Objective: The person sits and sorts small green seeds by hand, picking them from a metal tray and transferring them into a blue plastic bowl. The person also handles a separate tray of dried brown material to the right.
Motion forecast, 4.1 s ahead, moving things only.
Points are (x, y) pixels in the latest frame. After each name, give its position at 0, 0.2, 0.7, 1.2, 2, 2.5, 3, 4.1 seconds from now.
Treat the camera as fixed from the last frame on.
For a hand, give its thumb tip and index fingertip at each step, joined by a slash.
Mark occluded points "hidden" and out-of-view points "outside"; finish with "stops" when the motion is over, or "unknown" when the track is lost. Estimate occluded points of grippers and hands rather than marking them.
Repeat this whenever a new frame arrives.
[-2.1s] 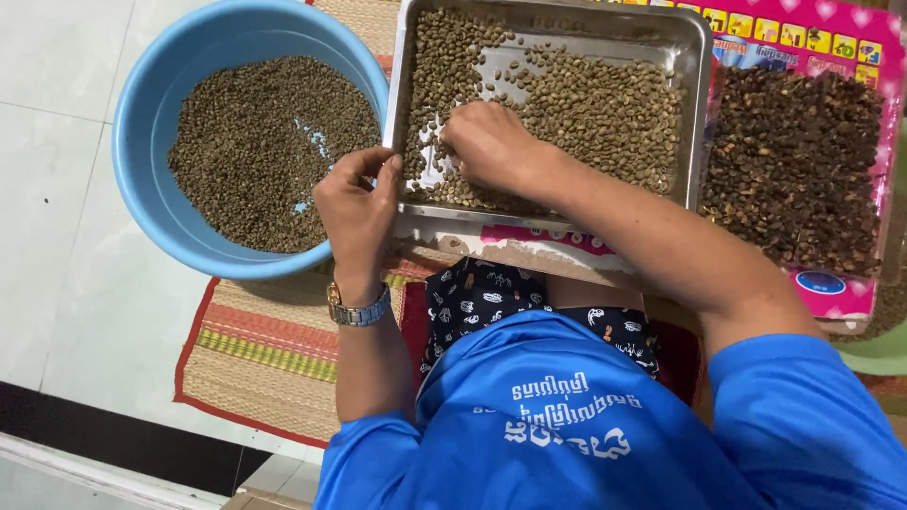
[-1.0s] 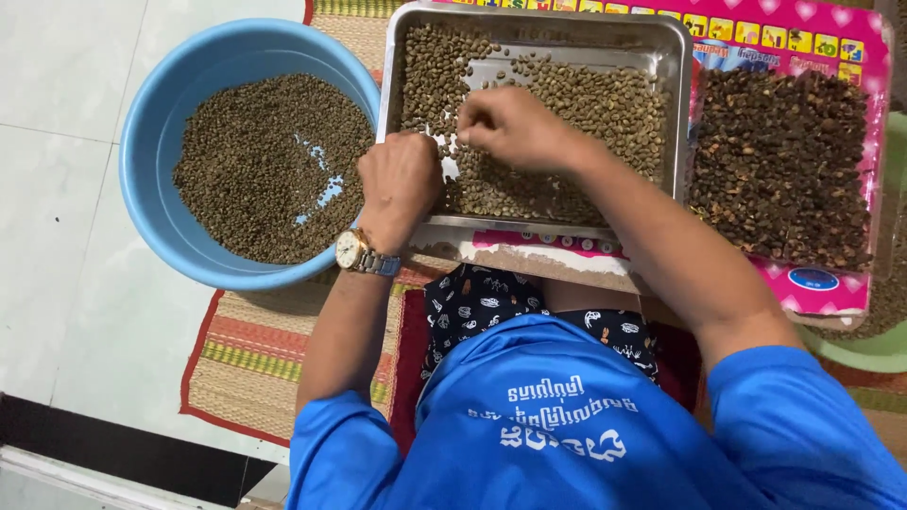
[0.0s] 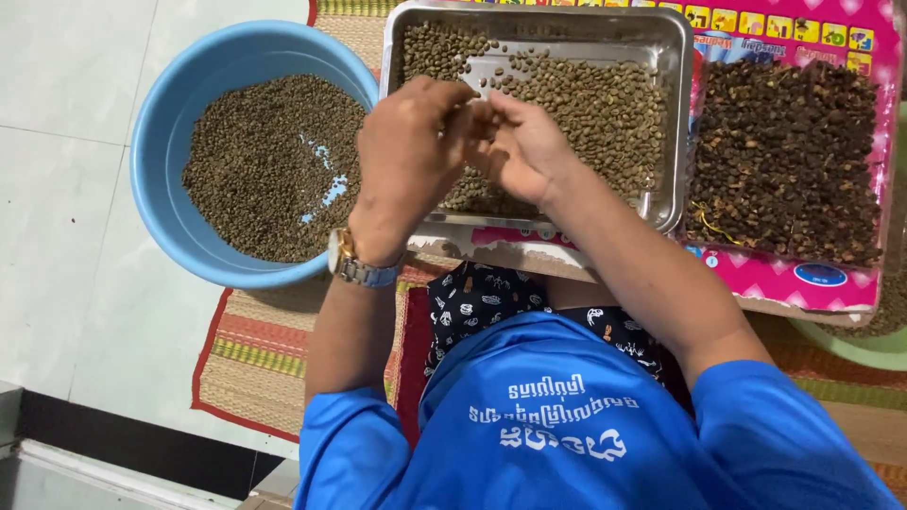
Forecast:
left hand: (468, 101)/(466, 96) (438, 121)/(448, 128) (459, 141)/(457, 155) (440, 142)/(444, 146) (470, 140)/(477, 143) (463, 128)/(467, 135) (526, 116)/(527, 125) (374, 193)/(371, 181)
right hand: (491, 92)/(473, 102) (536, 64)/(518, 84) (548, 72)/(533, 108) (541, 78)/(527, 116) (528, 101)/(511, 117) (537, 101)/(515, 117) (536, 97)/(528, 127) (503, 107)/(481, 106)

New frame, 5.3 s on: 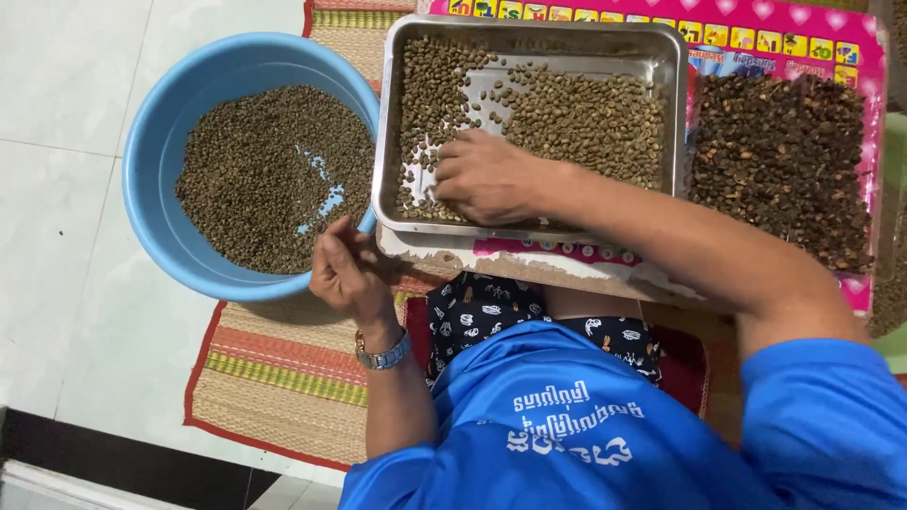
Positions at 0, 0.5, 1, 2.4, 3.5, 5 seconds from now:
left hand: (321, 238)/(346, 218) (326, 232)/(347, 214) (385, 186)/(384, 179) (447, 123)/(456, 121) (466, 110)/(465, 109) (433, 101)/(436, 82)
right hand: (454, 200)/(450, 196) (433, 211)/(402, 208) (565, 198)/(549, 196) (584, 205)/(579, 200) (567, 183)/(557, 177) (814, 107)/(809, 88)

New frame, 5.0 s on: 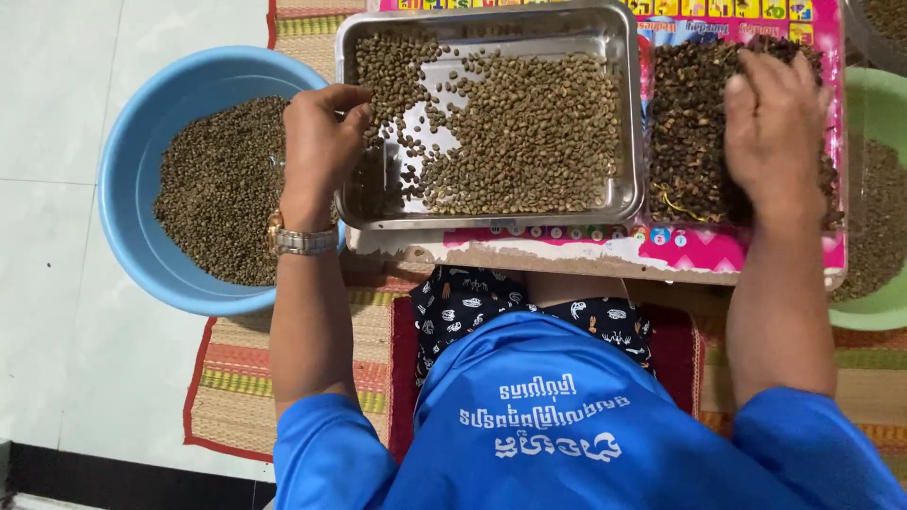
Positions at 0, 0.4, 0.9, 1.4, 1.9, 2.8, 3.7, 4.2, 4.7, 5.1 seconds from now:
left hand: (368, 109)/(369, 90) (406, 118)/(406, 80) (405, 142)/(424, 135) (420, 81)/(427, 86) (425, 86)/(429, 92) (404, 83)/(419, 81) (354, 122)/(372, 125) (502, 206)/(467, 168) (389, 200)/(393, 185) (375, 138)/(388, 128)
right hand: (739, 77)/(742, 57) (565, 143)/(563, 108) (527, 183)/(518, 159) (519, 186)/(511, 157) (536, 173)/(524, 151) (601, 112)/(559, 111) (569, 128)/(532, 141) (575, 136)/(532, 142) (577, 134)/(536, 142) (564, 129)/(524, 138)

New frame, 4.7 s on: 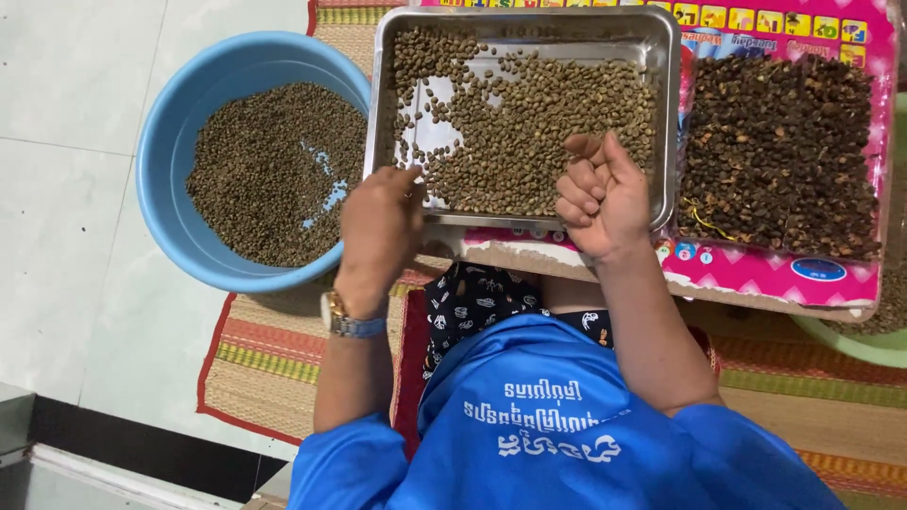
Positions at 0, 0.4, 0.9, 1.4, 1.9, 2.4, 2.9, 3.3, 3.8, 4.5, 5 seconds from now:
small green seed: hidden hidden hidden hidden (504, 146) (524, 139) (536, 142) (537, 148) (546, 148) (537, 135) (533, 139)
left hand: (418, 188)/(423, 173) (407, 125)/(421, 116) (426, 154)/(436, 150) (449, 152)/(449, 154) (489, 148)/(494, 147) (517, 137)/(522, 140) (524, 138)/(530, 149) (527, 141)/(528, 147) (538, 146)/(544, 155) (523, 132)/(532, 137) (523, 135)/(527, 137)
right hand: (616, 133)/(573, 139) (604, 127)/(562, 133) (553, 152)/(535, 155) (553, 153)/(535, 151) (523, 145)/(498, 152) (540, 128)/(524, 168) (548, 140)/(538, 175) (546, 152)/(539, 155) (554, 153)/(544, 155) (568, 133)/(549, 130) (538, 143)/(538, 138)

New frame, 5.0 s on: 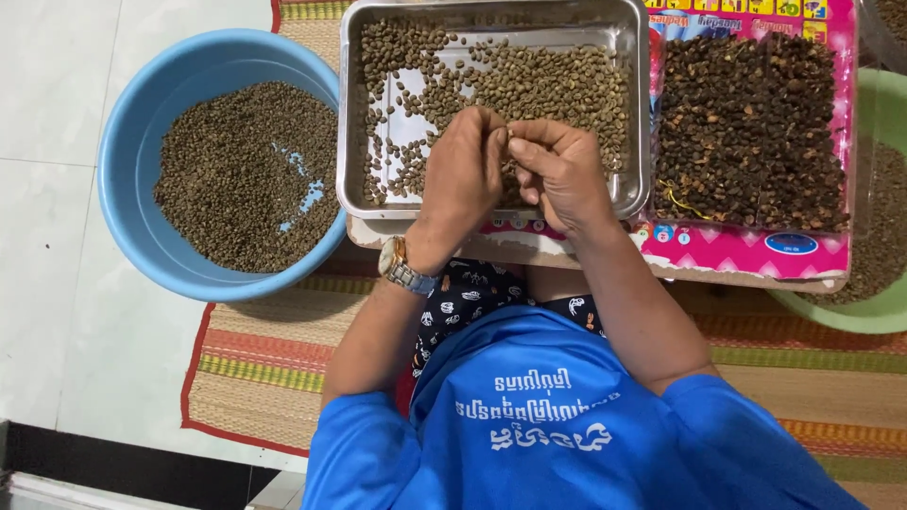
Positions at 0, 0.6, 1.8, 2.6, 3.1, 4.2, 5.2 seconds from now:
left hand: (498, 131)/(502, 134) (522, 130)/(527, 135) (400, 104)/(410, 79) (463, 145)/(488, 112) (431, 118)/(455, 72) (451, 168)/(477, 155) (463, 77)/(471, 83)
right hand: (513, 138)/(513, 134) (552, 115)/(536, 121) (691, 93)/(685, 71) (524, 180)/(520, 164) (530, 183)/(522, 163) (532, 174)/(523, 161) (536, 177)/(526, 160)

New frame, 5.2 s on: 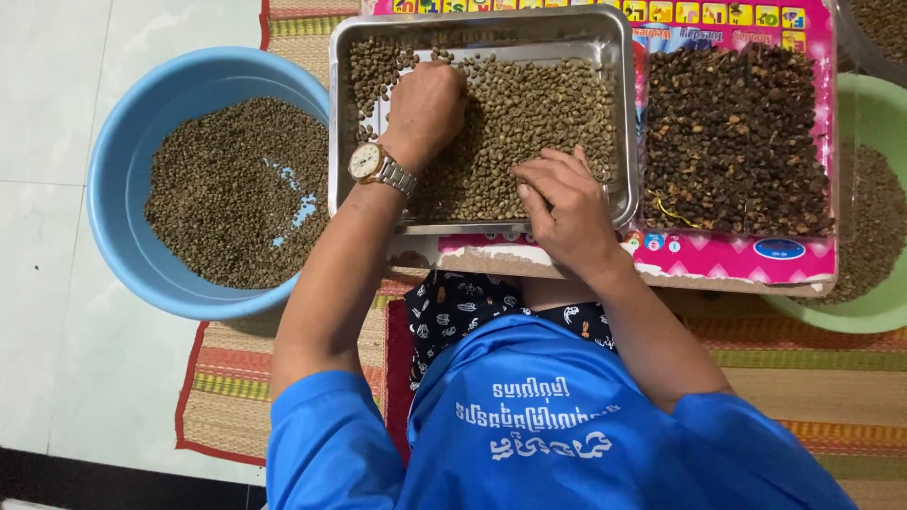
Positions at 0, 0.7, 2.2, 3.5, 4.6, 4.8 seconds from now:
left hand: (450, 91)/(457, 96) (455, 76)/(457, 73) (399, 109)/(403, 96) (348, 101)/(373, 75) (396, 97)/(412, 107) (410, 89)/(421, 94)
right hand: (524, 189)/(514, 173) (525, 188)/(516, 169) (606, 129)/(605, 103) (536, 186)/(523, 167) (529, 192)/(520, 173) (530, 194)/(520, 172)

